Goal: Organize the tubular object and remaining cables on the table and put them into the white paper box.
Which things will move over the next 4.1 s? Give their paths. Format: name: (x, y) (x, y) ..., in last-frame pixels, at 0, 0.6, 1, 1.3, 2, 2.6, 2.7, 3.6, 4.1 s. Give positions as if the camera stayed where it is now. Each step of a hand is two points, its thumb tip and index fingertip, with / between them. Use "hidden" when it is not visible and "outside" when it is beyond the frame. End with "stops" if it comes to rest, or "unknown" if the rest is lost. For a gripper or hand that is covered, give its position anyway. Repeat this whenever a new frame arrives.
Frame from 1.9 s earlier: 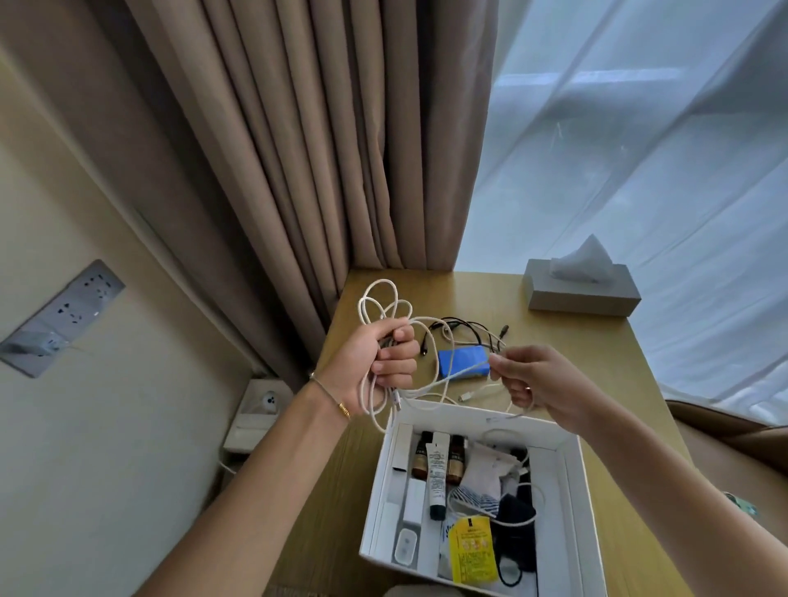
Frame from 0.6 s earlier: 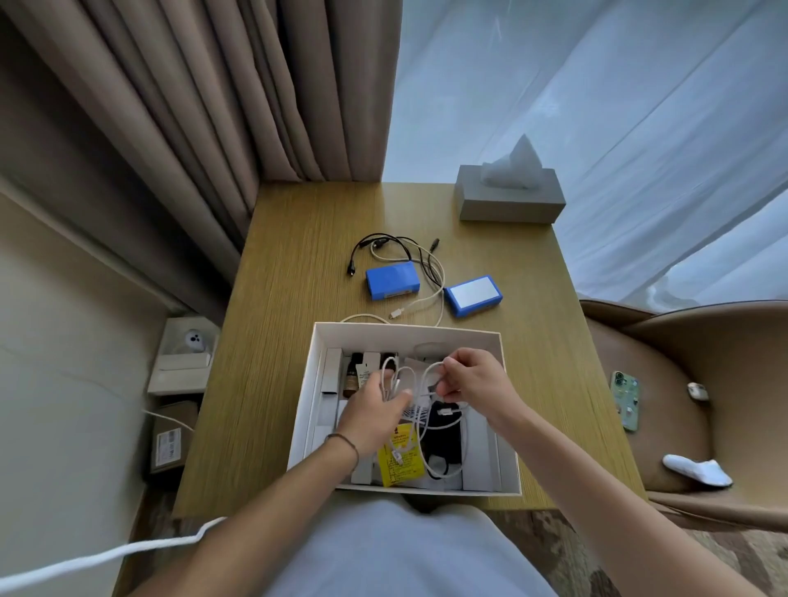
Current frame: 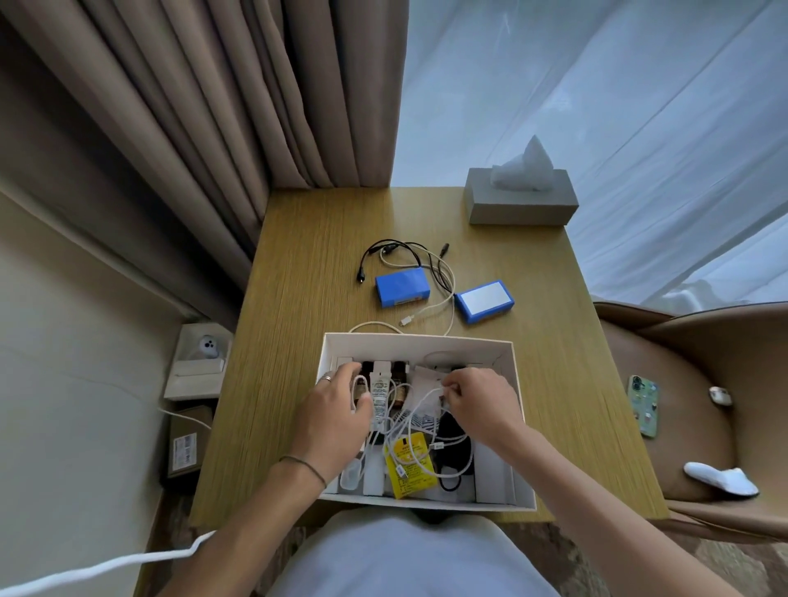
bundle of white cable: (419, 437) (434, 431) stops
off-white USB cable: (446, 293) (446, 293) (428, 323) (419, 326) (446, 253) (464, 230) (456, 226) (252, 183) (300, 298)
left hand: (365, 388)/(360, 363) (410, 304)/(414, 300) (399, 298)/(405, 299) (385, 299)/(391, 299) (449, 250)/(438, 218) (478, 182)/(472, 168) (464, 173)/(475, 193) (109, 35)/(128, 53) (289, 161)/(304, 194)
right hand: (450, 384)/(444, 389) (470, 294)/(455, 295) (452, 320)/(447, 324) (437, 325)/(439, 328) (428, 215)/(432, 223) (453, 116)/(451, 140) (459, 109)/(446, 118) (430, 292)/(429, 299) (406, 224)/(375, 206)

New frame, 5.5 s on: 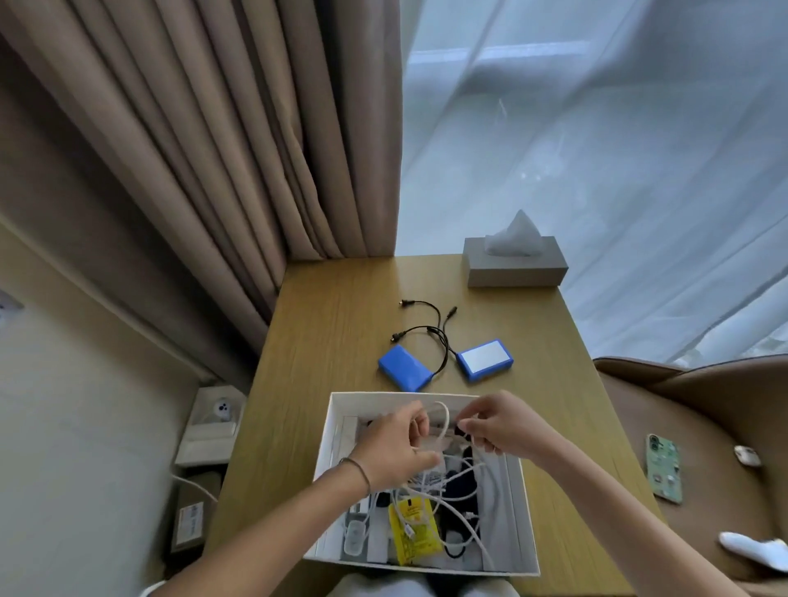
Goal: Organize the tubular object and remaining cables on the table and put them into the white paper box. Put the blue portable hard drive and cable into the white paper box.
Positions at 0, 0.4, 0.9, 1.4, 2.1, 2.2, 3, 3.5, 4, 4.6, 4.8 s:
off-white USB cable: (446, 462) (453, 472) (441, 496) (447, 503) (467, 464) stops
blue portable drive with black cable: (484, 358) (484, 358) (484, 358) (484, 358) (484, 358) (484, 358) (472, 364) (483, 351) (471, 359) (384, 411) (377, 447)
left hand: (440, 457)/(422, 438) (431, 491)/(426, 455) (411, 515)/(422, 476) (425, 505)/(410, 495) (427, 417)/(424, 413) (429, 393)/(429, 392) (431, 361)/(434, 364) (471, 345)/(466, 346) (455, 349)/(450, 344) (361, 401)/(361, 392) (342, 405)/(344, 423)
right hand: (462, 424)/(458, 430) (463, 424)/(455, 423) (450, 532)/(475, 535) (466, 502)/(475, 490) (455, 406)/(468, 416) (469, 380)/(474, 384) (487, 373)/(469, 353) (488, 372)/(480, 335) (463, 333)/(459, 298) (385, 406)/(386, 393) (381, 441)/(385, 433)

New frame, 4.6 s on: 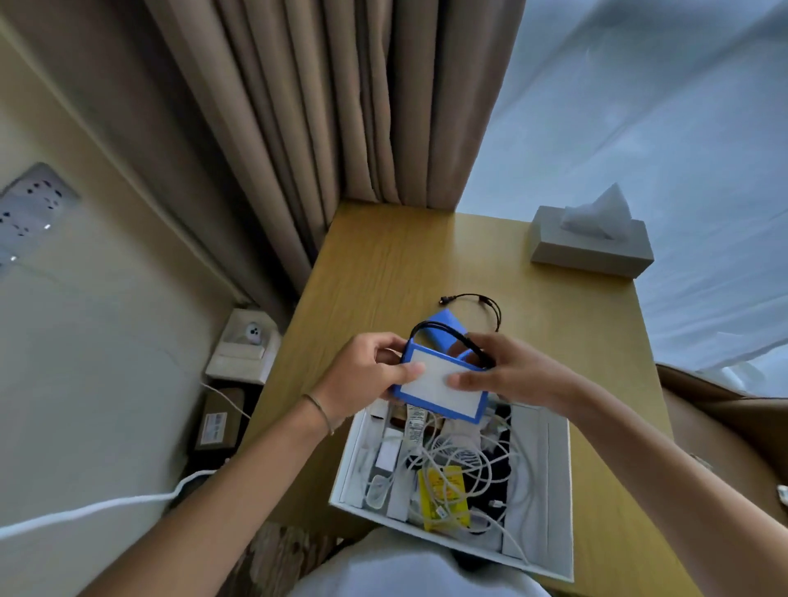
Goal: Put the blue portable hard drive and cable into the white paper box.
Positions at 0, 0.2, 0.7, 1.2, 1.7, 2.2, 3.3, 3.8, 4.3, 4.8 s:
blue portable drive with black cable: (441, 382) (425, 415) (397, 480) (390, 490) stops
blue portable drive with black cable: (446, 327) (446, 327) (446, 327) (446, 327) (446, 327) (453, 333) (468, 320) (455, 298) (435, 380) (426, 416)
left hand: (419, 366)/(419, 356) (397, 365)/(394, 383) (369, 385)/(373, 356) (368, 384)/(372, 356) (368, 374)/(373, 348) (427, 325)/(439, 315) (468, 338)/(488, 307) (466, 281)/(481, 264) (449, 344)/(469, 348) (444, 389)/(431, 393)
right hand: (444, 376)/(445, 362) (430, 411)/(434, 402) (399, 471)/(411, 461) (394, 480)/(405, 473) (431, 432)/(428, 442) (497, 323)/(483, 323) (524, 315)/(508, 273) (505, 261)/(493, 274) (507, 367)/(489, 369) (520, 433)/(501, 426)

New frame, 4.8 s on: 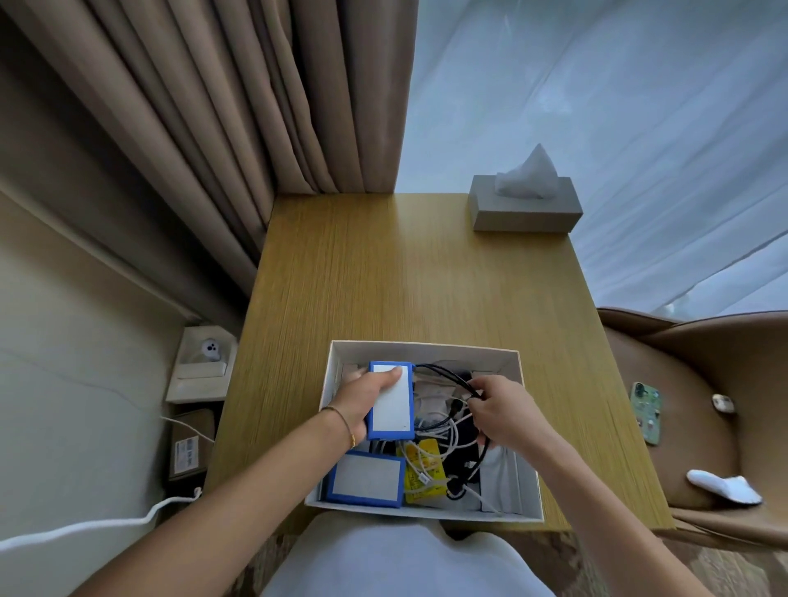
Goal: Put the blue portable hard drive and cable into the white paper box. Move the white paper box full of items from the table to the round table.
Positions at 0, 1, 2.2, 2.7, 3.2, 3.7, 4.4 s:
bundle of white cable: (433, 446) (433, 446) (407, 453) (450, 565) outside outside hidden
off-white USB cable: (465, 462) (465, 462) (431, 476) outside outside hidden hidden
blue portable drive with black cable: (366, 479) (366, 479) (339, 460) (369, 538) outside outside hidden
blue portable drive with black cable: (390, 400) (402, 392) (389, 388) (458, 507) outside hidden hidden
white paper box: (425, 431) (425, 431) (410, 428) (463, 558) outside hidden hidden
left hand: (402, 371)/(392, 377) (360, 379)/(369, 383) (315, 384)/(288, 418) (380, 442)/(335, 469) outside outside unknown
right hand: (479, 398)/(462, 395) (478, 401)/(493, 408) (517, 448)/(526, 481) outside outside unknown

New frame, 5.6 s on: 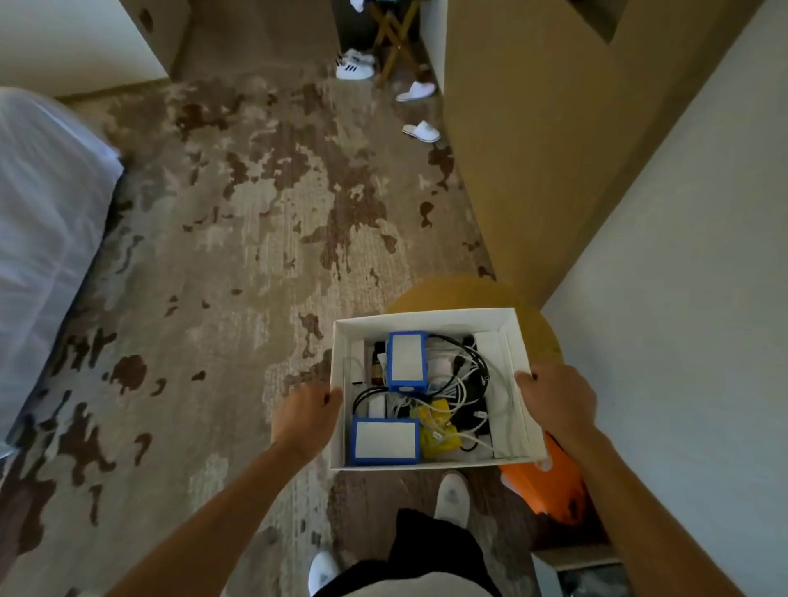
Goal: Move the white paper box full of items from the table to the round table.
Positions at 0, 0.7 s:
bundle of white cable: (441, 412) (476, 359)
off-white USB cable: (468, 409) (494, 355)
blue portable drive with black cable: (385, 441) (438, 377)
blue portable drive with black cable: (406, 361) (450, 326)
white paper box: (433, 389) (468, 347)
left hand: (332, 387)/(328, 416) (400, 346)/(396, 365)
right hand: (526, 372)/(536, 398) (531, 339)/(542, 354)

